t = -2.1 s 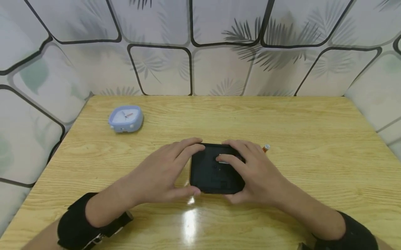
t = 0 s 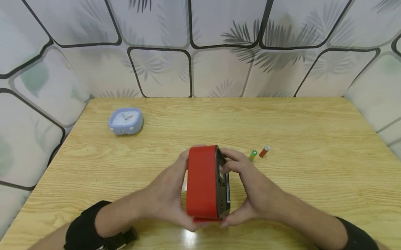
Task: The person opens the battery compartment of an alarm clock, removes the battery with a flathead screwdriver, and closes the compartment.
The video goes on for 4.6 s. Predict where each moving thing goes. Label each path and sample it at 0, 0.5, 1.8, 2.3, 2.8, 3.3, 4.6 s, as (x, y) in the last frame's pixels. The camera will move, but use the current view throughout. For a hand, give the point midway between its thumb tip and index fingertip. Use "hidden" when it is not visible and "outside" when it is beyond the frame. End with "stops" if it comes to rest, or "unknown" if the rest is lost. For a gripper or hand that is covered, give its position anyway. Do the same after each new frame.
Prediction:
red square alarm clock: (207, 183) (210, 181) (192, 156) (164, 142) (151, 143) (148, 145) (132, 145)
left hand: (208, 186) (203, 179) (186, 154) (161, 140) (149, 141) (145, 144) (123, 146)
right hand: (220, 197) (215, 186) (217, 180) (230, 169) (245, 152) (250, 156) (252, 154)

